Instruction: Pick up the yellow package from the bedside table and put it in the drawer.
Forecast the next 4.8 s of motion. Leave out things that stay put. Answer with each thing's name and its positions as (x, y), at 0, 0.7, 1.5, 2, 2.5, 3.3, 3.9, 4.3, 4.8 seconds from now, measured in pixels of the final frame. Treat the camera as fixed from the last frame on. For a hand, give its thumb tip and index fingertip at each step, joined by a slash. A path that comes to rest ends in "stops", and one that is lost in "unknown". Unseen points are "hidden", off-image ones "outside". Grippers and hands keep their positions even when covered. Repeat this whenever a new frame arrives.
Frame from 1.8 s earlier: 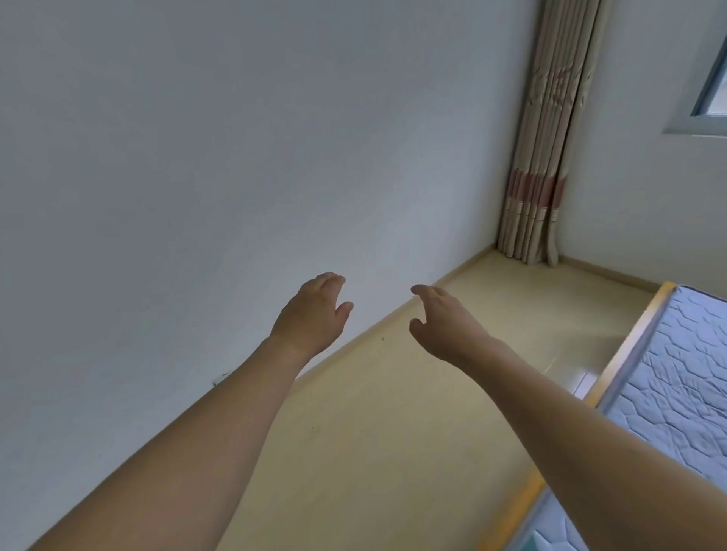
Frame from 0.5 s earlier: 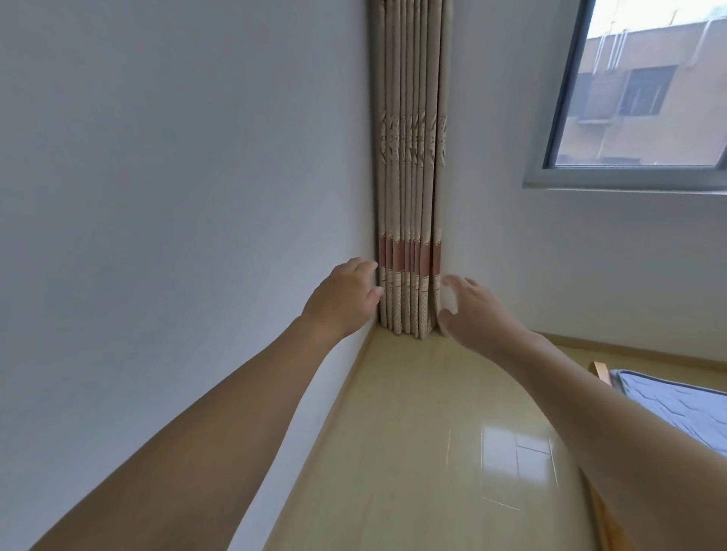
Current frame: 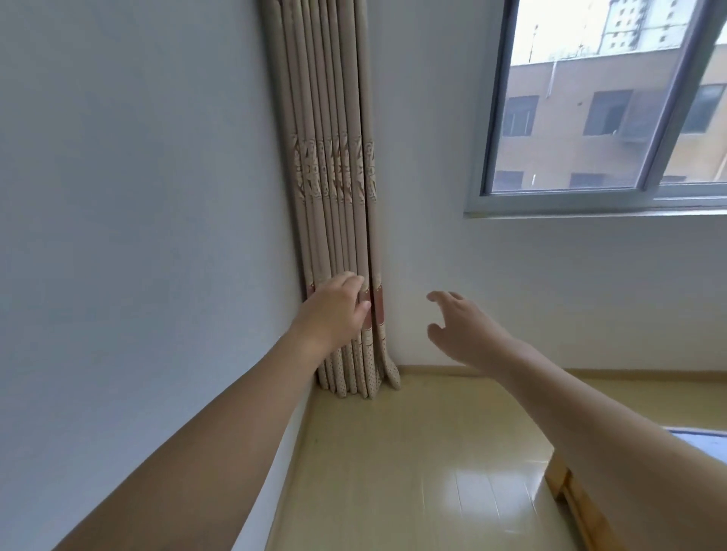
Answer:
left hand: (366, 300)/(360, 280) (459, 207)/(457, 196) (592, 173)/(598, 166) (715, 182)/(726, 176) outside outside outside outside outside
right hand: (436, 321)/(430, 289) (493, 218)/(498, 206) (618, 189)/(630, 182) outside outside outside outside outside outside

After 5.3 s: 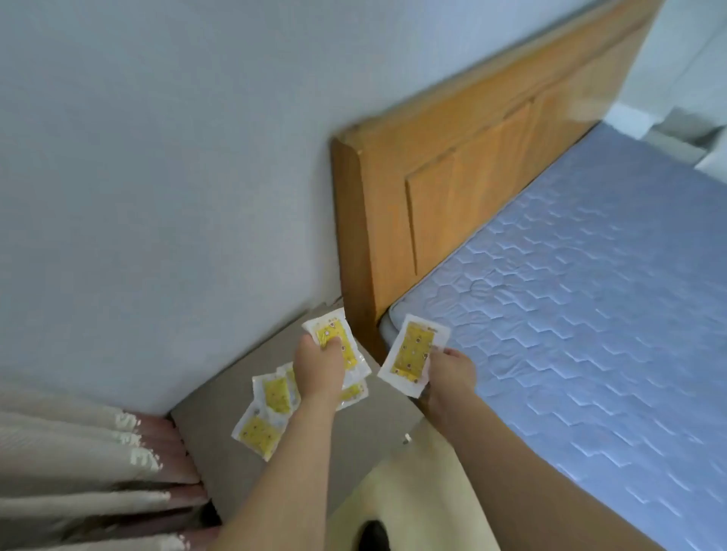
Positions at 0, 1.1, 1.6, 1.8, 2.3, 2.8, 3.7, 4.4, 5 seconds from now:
yellow packet with clear edges: (335, 345) hidden hidden hidden hidden hidden hidden outside outside
yellow packet with clear edges: (413, 353) hidden hidden hidden hidden hidden hidden outside outside

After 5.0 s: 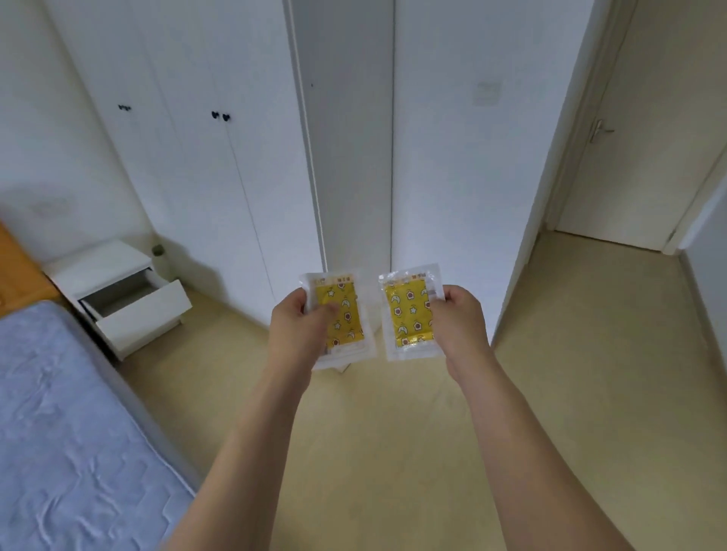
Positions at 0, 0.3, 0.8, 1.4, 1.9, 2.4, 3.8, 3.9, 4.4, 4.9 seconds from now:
yellow packet with clear edges: (338, 316) (286, 238) (215, 205) (122, 198) (77, 198) (99, 260) (89, 259) (89, 259) hidden hidden
yellow packet with clear edges: (411, 311) (339, 234) (250, 196) (157, 186) (115, 189) (118, 257) (101, 256) (101, 256) hidden hidden
left hand: (332, 305)/(335, 300) (282, 232)/(282, 227) (206, 201)/(207, 196) (111, 193)/(102, 192) (66, 195)/(60, 193) (90, 262)/(90, 261) (61, 237)/(57, 240) (49, 226)/(44, 227) outside (9, 284)/outside
right hand: (436, 303)/(432, 312) (357, 229)/(353, 235) (263, 195)/(256, 199) (166, 186)/(163, 191) (123, 188)/(120, 192) (126, 253)/(121, 256) (84, 231)/(81, 229) (73, 220)/(68, 218) (6, 216)/outside outside

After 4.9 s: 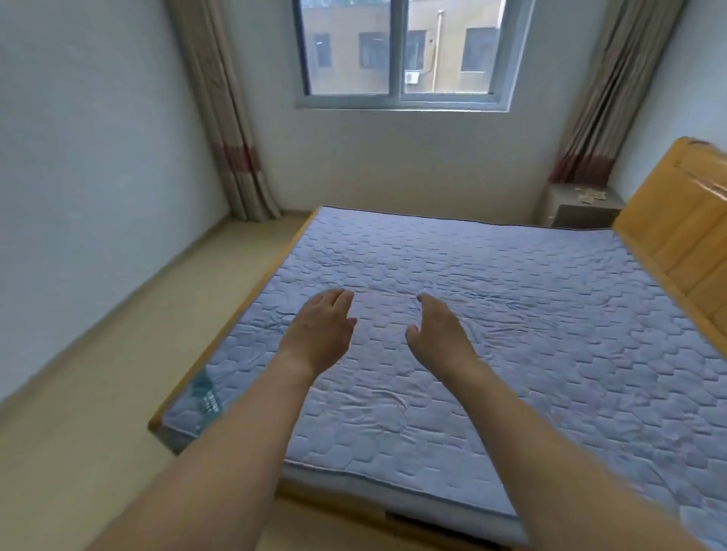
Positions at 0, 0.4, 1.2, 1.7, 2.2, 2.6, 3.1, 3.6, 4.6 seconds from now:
left hand: (352, 318)/(348, 292) (12, 328)/(3, 301) outside outside (6, 120)/(8, 110) (96, 95)/(98, 87) (166, 96)/(169, 90) (218, 92)/(222, 87) (335, 85)/(341, 81)
right hand: (412, 325)/(421, 294) (108, 313)/(116, 282) outside outside (44, 133)/(51, 122) (127, 109)/(131, 102) (180, 100)/(186, 94) (229, 97)/(236, 92) (340, 94)/(348, 91)

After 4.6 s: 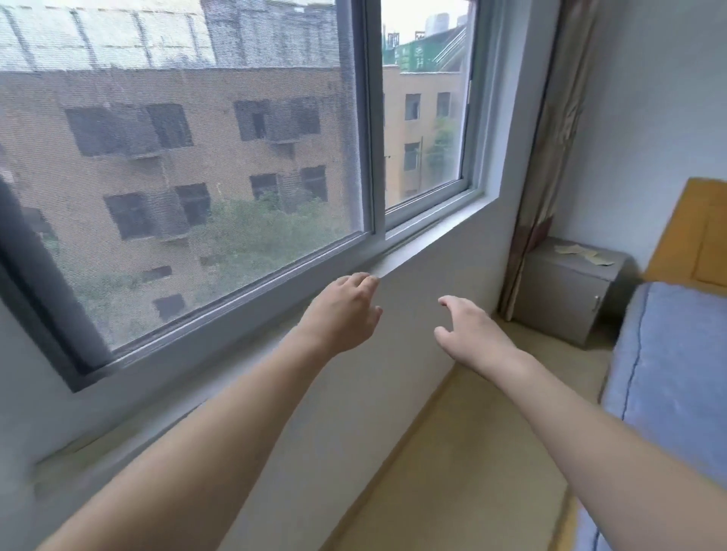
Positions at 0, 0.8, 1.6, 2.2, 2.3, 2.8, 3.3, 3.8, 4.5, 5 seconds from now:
yellow packet with barcode: hidden (562, 248) (562, 248) (562, 248) (562, 248) (560, 252) (576, 238) (656, 204) (705, 241) (664, 333)
yellow packet with clear edges: hidden (596, 260) (596, 260) (596, 260) (596, 260) (594, 262) (604, 247) (677, 208) (662, 248) (576, 324)
left hand: (380, 302)/(375, 272) (531, 193)/(531, 187) (568, 179)/(567, 182) (578, 196)/(573, 195) (577, 207)/(574, 211) (567, 250)/(548, 250) (575, 237)/(576, 237) (652, 202)/(652, 203) (698, 238)/(689, 236) (664, 322)/(657, 324)
right hand: (440, 326)/(440, 298) (569, 208)/(578, 199) (595, 189)/(603, 186) (606, 210)/(609, 210) (603, 220)/(607, 221) (590, 260)/(605, 259) (606, 243)/(609, 248) (677, 206)/(679, 206) (652, 244)/(657, 241) (567, 312)/(575, 315)

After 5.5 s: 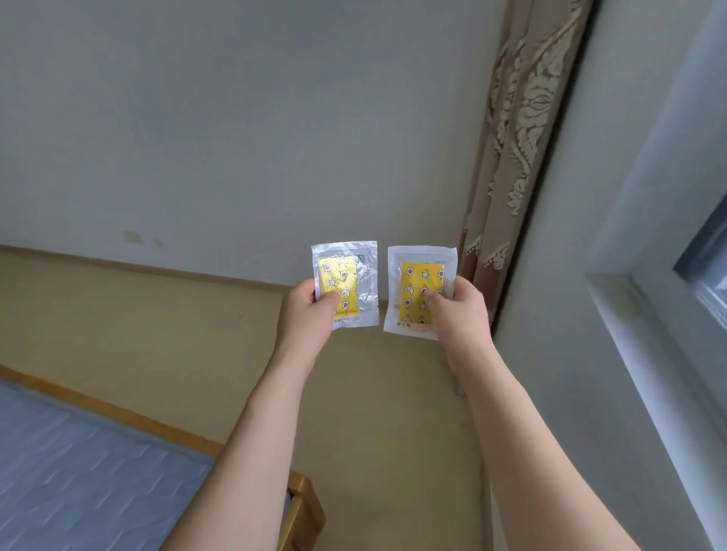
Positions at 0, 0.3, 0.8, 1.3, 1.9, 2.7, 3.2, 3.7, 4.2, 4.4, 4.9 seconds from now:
yellow packet with barcode: (343, 285) (346, 212) (226, 174) (153, 151) (61, 129) outside outside outside outside outside outside
yellow packet with clear edges: (420, 292) (407, 213) (265, 180) (193, 158) (91, 135) outside outside outside outside outside outside
left hand: (332, 300)/(333, 301) (337, 220)/(340, 219) (217, 179)/(218, 188) (144, 155)/(151, 152) (51, 131)/(52, 131) outside outside outside outside outside outside
right hand: (431, 294)/(423, 289) (417, 208)/(414, 209) (271, 176)/(267, 177) (200, 155)/(193, 153) (96, 132)/(89, 128) outside outside outside outside outside outside

